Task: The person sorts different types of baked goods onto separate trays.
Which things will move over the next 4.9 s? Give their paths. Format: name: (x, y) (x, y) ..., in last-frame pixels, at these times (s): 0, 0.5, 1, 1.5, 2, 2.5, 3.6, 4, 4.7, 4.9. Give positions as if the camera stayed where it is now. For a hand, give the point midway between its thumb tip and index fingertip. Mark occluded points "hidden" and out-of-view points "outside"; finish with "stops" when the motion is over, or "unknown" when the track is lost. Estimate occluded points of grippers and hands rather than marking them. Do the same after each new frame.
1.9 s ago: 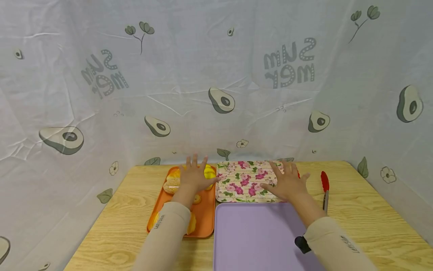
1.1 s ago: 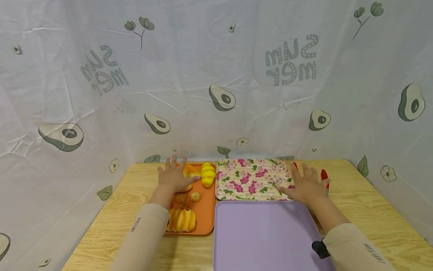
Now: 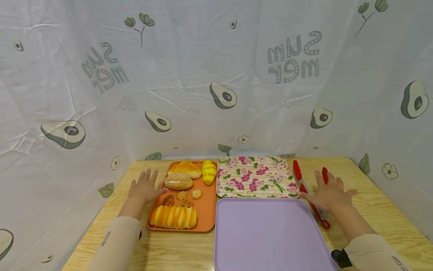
red-tipped metal tongs: (315, 194) (315, 194) (315, 194) (315, 194) (310, 193) (311, 192) (310, 187) (298, 181) (266, 179) (260, 179)
left hand: (167, 179) (164, 187) (165, 192) stops
right hand: (312, 181) (316, 186) (324, 191) (322, 195) (321, 194) (321, 198) (320, 192) (305, 188) (274, 180) (268, 182)

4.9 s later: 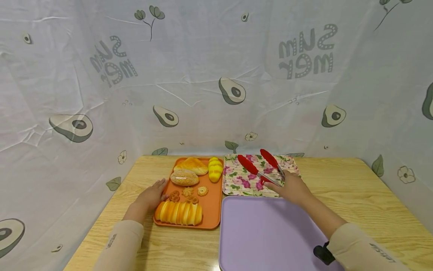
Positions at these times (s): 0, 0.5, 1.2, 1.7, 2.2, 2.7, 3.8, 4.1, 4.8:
red-tipped metal tongs: (271, 176) (253, 184) (232, 197) (224, 207) (224, 212) (224, 214) (227, 207) (236, 204) (253, 196)
long striped bread loaf: (179, 214) (179, 214) (179, 214) (179, 214) (179, 214) (179, 214) (181, 206) (189, 200) (209, 188)
right hand: (275, 181) (261, 185) (240, 198) (234, 208) (232, 212) (232, 216) (237, 209) (246, 206) (264, 198)

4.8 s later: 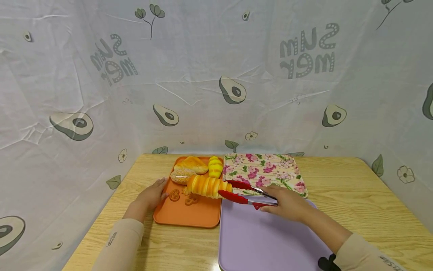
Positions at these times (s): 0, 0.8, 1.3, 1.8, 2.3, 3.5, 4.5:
red-tipped metal tongs: (252, 196) (270, 188) (282, 186) (295, 185) (306, 185) (311, 189) (289, 173)
long striped bread loaf: (209, 187) (229, 172) (246, 168) (261, 166) (273, 166) (280, 169) (280, 171)
right hand: (263, 198) (282, 191) (294, 190) (306, 192) (318, 193) (324, 196) (299, 179)

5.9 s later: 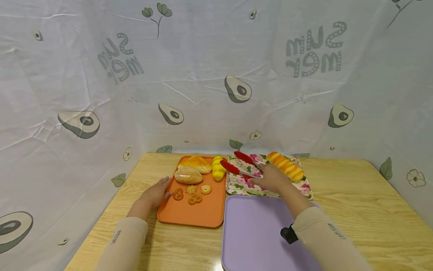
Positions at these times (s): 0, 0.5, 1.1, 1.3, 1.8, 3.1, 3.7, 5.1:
red-tipped metal tongs: (248, 169) (239, 173) (234, 174) (235, 174) (235, 174) (249, 168) (262, 168) (281, 173)
yellow croissant: (219, 169) (219, 169) (219, 169) (219, 169) (219, 166) (228, 157) (242, 158) (261, 164)
right hand: (257, 173) (249, 177) (245, 178) (245, 179) (245, 180) (258, 173) (272, 174) (293, 182)

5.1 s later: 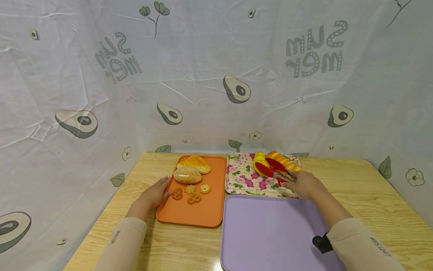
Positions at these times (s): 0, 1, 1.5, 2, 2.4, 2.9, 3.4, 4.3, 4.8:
red-tipped metal tongs: (280, 172) (280, 170) (266, 166) (242, 167) (230, 169) (216, 176) (211, 179) stops
right hand: (292, 181) (290, 175) (276, 170) (253, 170) (241, 173) (228, 178) (222, 183) stops

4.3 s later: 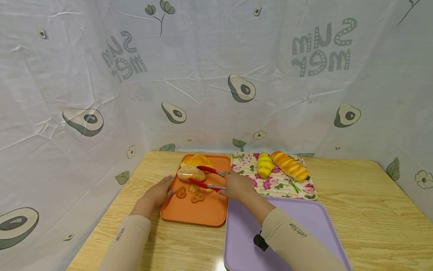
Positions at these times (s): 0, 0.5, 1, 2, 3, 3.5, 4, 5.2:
red-tipped metal tongs: (214, 180) (214, 179) (218, 174) (248, 167) (260, 170) (262, 171) (261, 171) (241, 166)
oval seeded bread roll: (191, 174) (191, 174) (193, 166) (227, 154) (242, 158) (244, 160) stops
right hand: (224, 184) (225, 183) (228, 179) (257, 172) (270, 177) (270, 183) (271, 180) (251, 170)

